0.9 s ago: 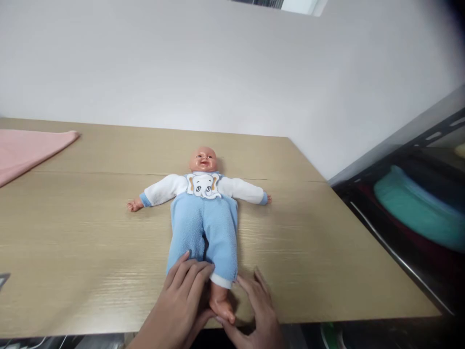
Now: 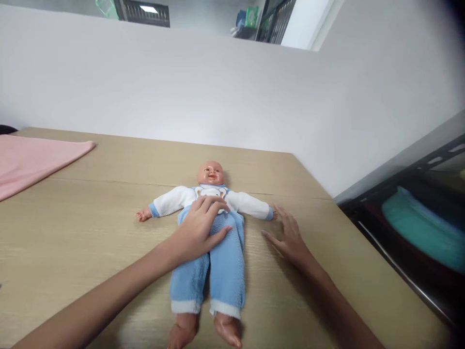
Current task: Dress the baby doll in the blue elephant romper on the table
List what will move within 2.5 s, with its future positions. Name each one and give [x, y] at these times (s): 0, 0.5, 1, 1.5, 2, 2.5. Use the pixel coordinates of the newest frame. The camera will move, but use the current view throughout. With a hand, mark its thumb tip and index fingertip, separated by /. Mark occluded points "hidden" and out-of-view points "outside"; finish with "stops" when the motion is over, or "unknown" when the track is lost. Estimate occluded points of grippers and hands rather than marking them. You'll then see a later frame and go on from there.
baby doll in blue elephant romper: [210, 225] [210, 225] [207, 217] [189, 206] [186, 202] [184, 202]
left hand: [229, 226]/[231, 213] [240, 207]/[242, 195] [222, 181]/[220, 175] [177, 162]/[185, 167] unknown
right hand: [264, 229]/[272, 208] [256, 213]/[263, 197] [226, 217]/[222, 209] [202, 203]/[197, 206] [194, 192]/[198, 190] [177, 191]/[179, 191]

